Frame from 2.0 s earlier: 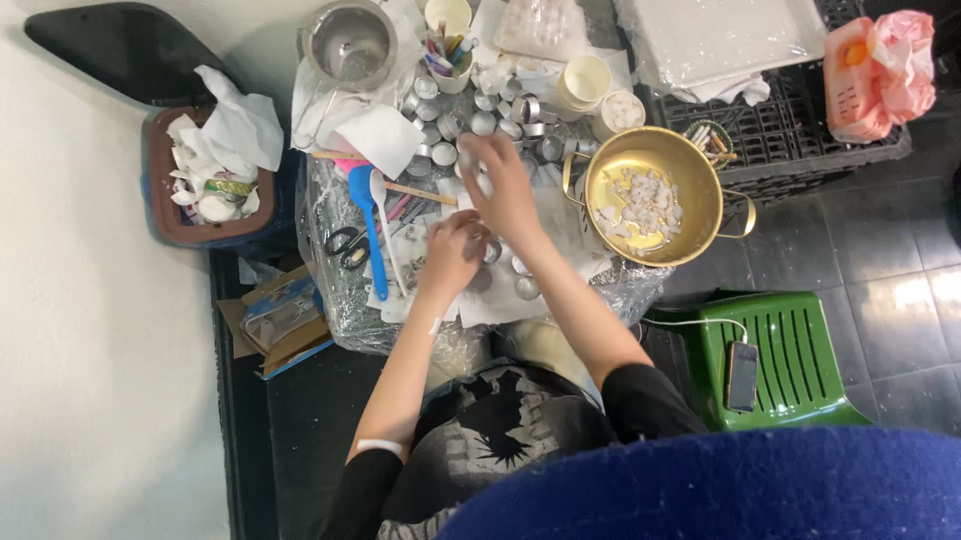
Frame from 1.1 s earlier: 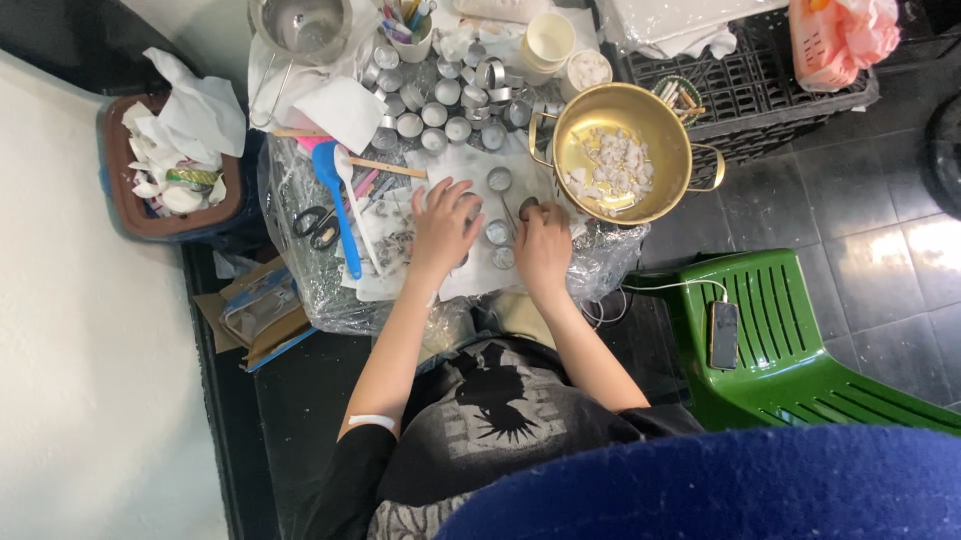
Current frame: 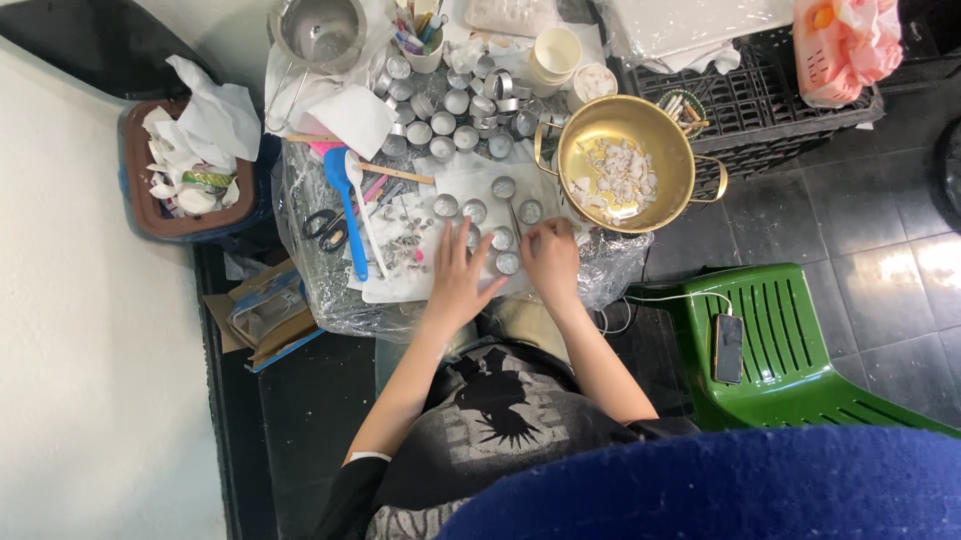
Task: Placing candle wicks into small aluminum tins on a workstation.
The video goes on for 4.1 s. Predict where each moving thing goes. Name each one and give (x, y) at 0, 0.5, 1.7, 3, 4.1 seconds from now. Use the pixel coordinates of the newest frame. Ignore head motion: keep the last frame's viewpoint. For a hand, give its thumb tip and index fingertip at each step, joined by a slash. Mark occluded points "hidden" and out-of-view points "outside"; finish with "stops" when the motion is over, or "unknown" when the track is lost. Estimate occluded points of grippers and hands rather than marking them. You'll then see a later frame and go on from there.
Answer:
small aluminum tealight tin: hidden hidden hidden (447, 159) (495, 144)
left hand: (504, 278)/(490, 234) (512, 271)/(496, 230) (383, 241)/(370, 237) (453, 195)/(434, 162) (480, 199)/(477, 179)
right hand: (527, 237)/(533, 234) (524, 237)/(531, 234) (488, 89)/(494, 70) (463, 163)/(456, 160) (492, 159)/(499, 138)

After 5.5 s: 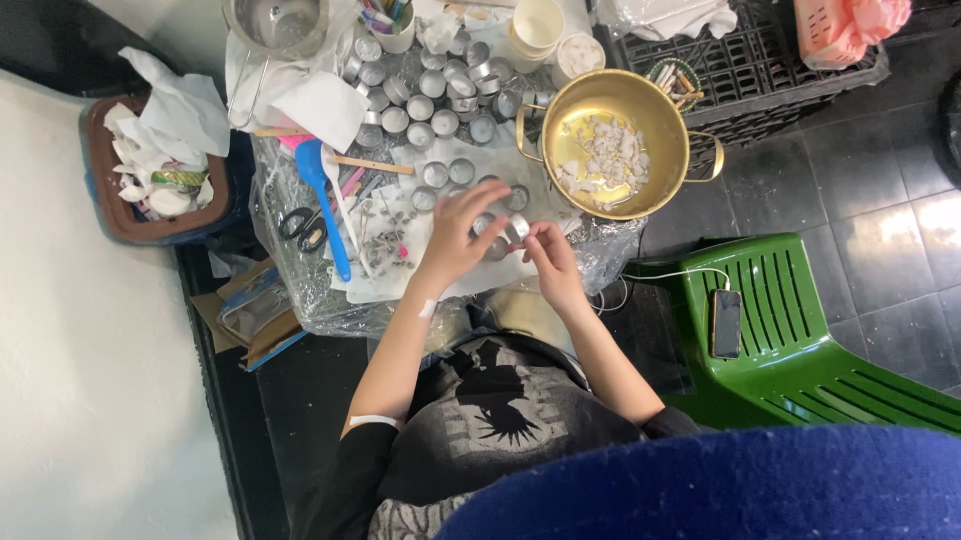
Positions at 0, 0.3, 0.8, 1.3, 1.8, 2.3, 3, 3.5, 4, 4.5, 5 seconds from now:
small aluminum tealight tin: (515, 229) (501, 235) (382, 253) (433, 208) (494, 234) (480, 244) (469, 250) (468, 251) (466, 249) (473, 246) (480, 249)
small pink-handled metal pick: (402, 251) (402, 251) (413, 248) (463, 255) (540, 266) (527, 274) (512, 276) (508, 273) (503, 268) (508, 266) (514, 262)
left hand: (502, 219)/(504, 194) (499, 249)/(489, 221) (395, 256)/(393, 252) (405, 209)/(421, 200) (471, 241)/(479, 233) (468, 256)/(477, 246) (473, 270)/(465, 243) (479, 262)/(465, 237) (485, 259)/(467, 242) (495, 256)/(477, 240) (491, 265)/(481, 237)
right hand: (527, 239)/(526, 236) (516, 242)/(514, 236) (405, 208)/(420, 199) (475, 205)/(478, 200) (524, 248)/(531, 240) (513, 256)/(522, 249) (502, 262)/(514, 266) (504, 265)/(516, 271) (502, 266)/(515, 274) (508, 263)/(520, 273) (516, 263)/(530, 272)

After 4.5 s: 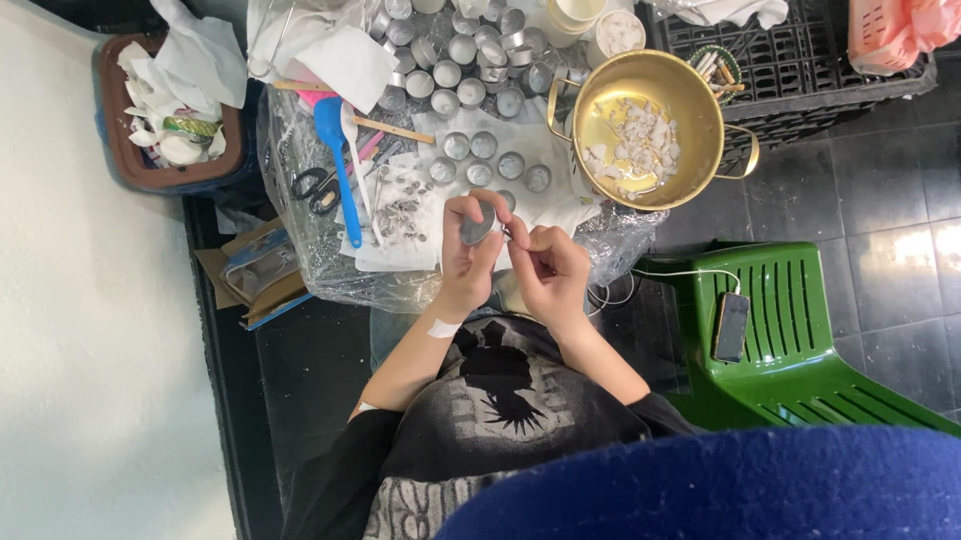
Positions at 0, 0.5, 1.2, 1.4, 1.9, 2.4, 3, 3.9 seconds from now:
small aluminum tealight tin: (479, 224) (487, 227) (491, 223) (493, 224) (495, 223) (466, 203) (484, 200) (497, 214)
left hand: (502, 234)/(483, 217) (497, 244)/(488, 214) (507, 240)/(495, 215) (507, 242)/(496, 215) (510, 242)/(500, 216) (433, 199)/(483, 182) (453, 193)/(509, 171) (470, 205)/(509, 177)
right hand: (514, 243)/(526, 253) (522, 243)/(536, 253) (516, 250)/(530, 256) (525, 244)/(539, 252) (525, 243)/(539, 253) (656, 173)/(661, 171) (678, 162)/(676, 169) (531, 234)/(538, 219)

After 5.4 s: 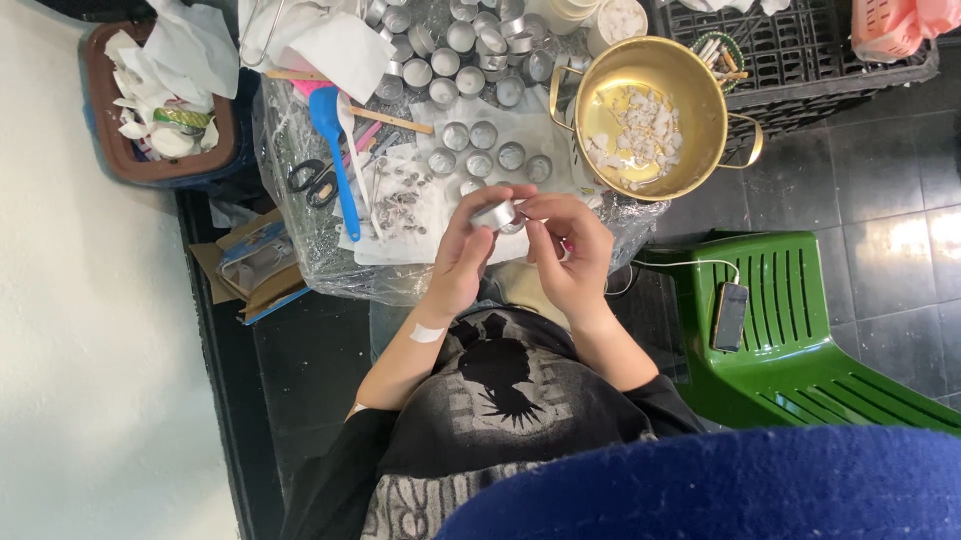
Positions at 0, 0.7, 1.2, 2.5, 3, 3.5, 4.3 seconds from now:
left hand: (481, 231)/(507, 192) (514, 248)/(509, 198) stops
right hand: (532, 221)/(535, 211) (534, 230)/(534, 219) (534, 236)/(534, 227) stops

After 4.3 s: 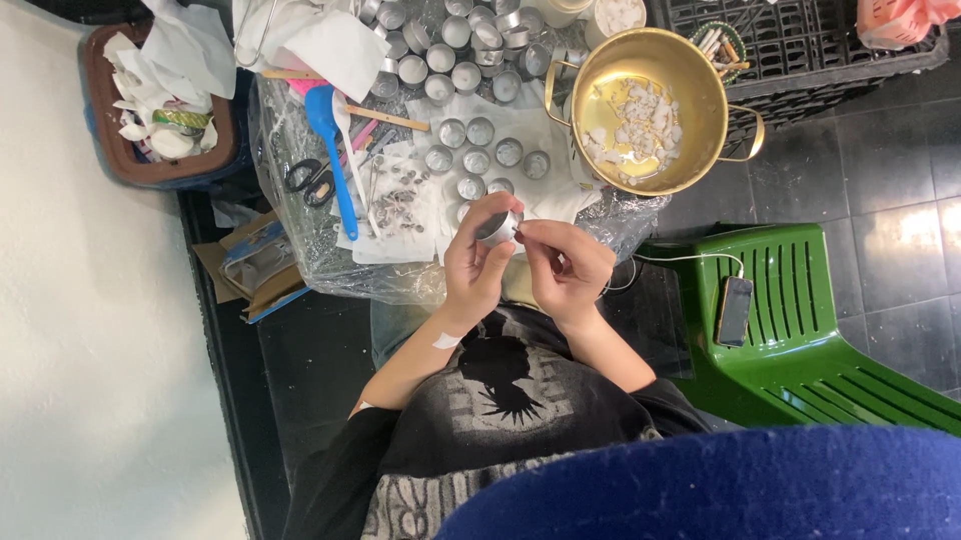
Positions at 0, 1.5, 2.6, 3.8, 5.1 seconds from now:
small aluminum tealight tin: (497, 228) (502, 232) (502, 223) (534, 196) hidden
small aluminum tealight tin: (536, 165) (536, 165) (536, 165) (536, 165) (513, 212)
left hand: (510, 246)/(507, 203) (512, 256)/(512, 233) (524, 245)/(514, 218) (561, 220)/(548, 184) (502, 234)/(509, 226)
right hand: (529, 232)/(529, 226) (539, 245)/(539, 233) (535, 234)/(534, 227) (687, 150)/(691, 148) (524, 222)/(529, 191)

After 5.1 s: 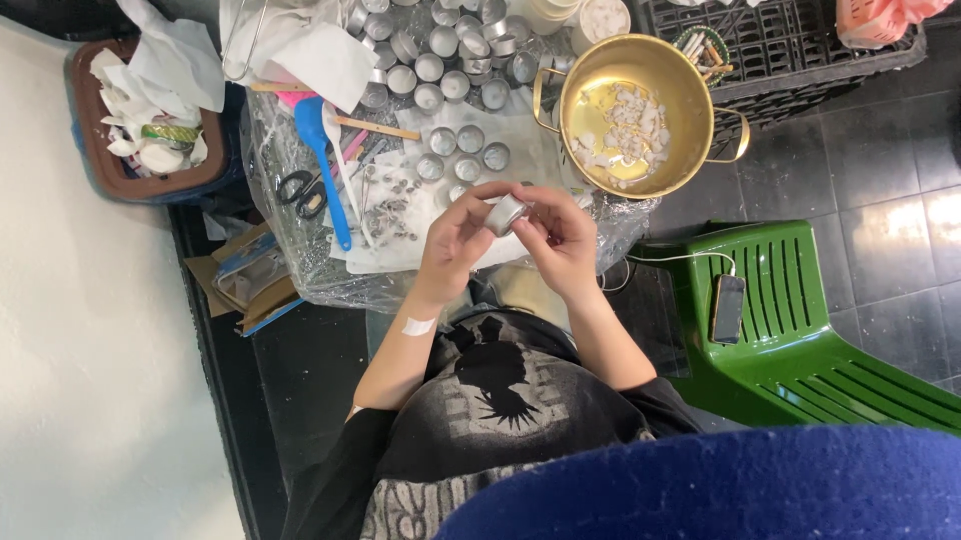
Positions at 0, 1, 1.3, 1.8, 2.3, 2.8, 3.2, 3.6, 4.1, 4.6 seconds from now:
small aluminum tealight tin: (505, 214) (479, 227) (479, 227) (489, 215) (494, 214) (498, 229) (492, 224) (490, 219) (485, 223) (484, 225)
small pink-handled metal pick: hidden (535, 238) (533, 245) (533, 239) (533, 233) (532, 227) (525, 235) (522, 227) (520, 223) (518, 230)
left hand: (494, 236)/(501, 229) (464, 231)/(484, 211) (470, 237)/(491, 211) (477, 219)/(495, 192) (481, 233)/(495, 178) (509, 257)/(501, 199) (507, 251)/(496, 195) (492, 237)/(493, 189) (491, 243)/(497, 194) (495, 244)/(499, 197)
right hand: (516, 224)/(520, 193) (525, 231)/(527, 223) (507, 251)/(504, 233) (592, 176)/(590, 172) (588, 189)/(581, 178) (536, 230)/(536, 225) (527, 235)/(531, 234) (523, 231)/(522, 227) (521, 226)/(520, 222) (519, 232)/(521, 231)

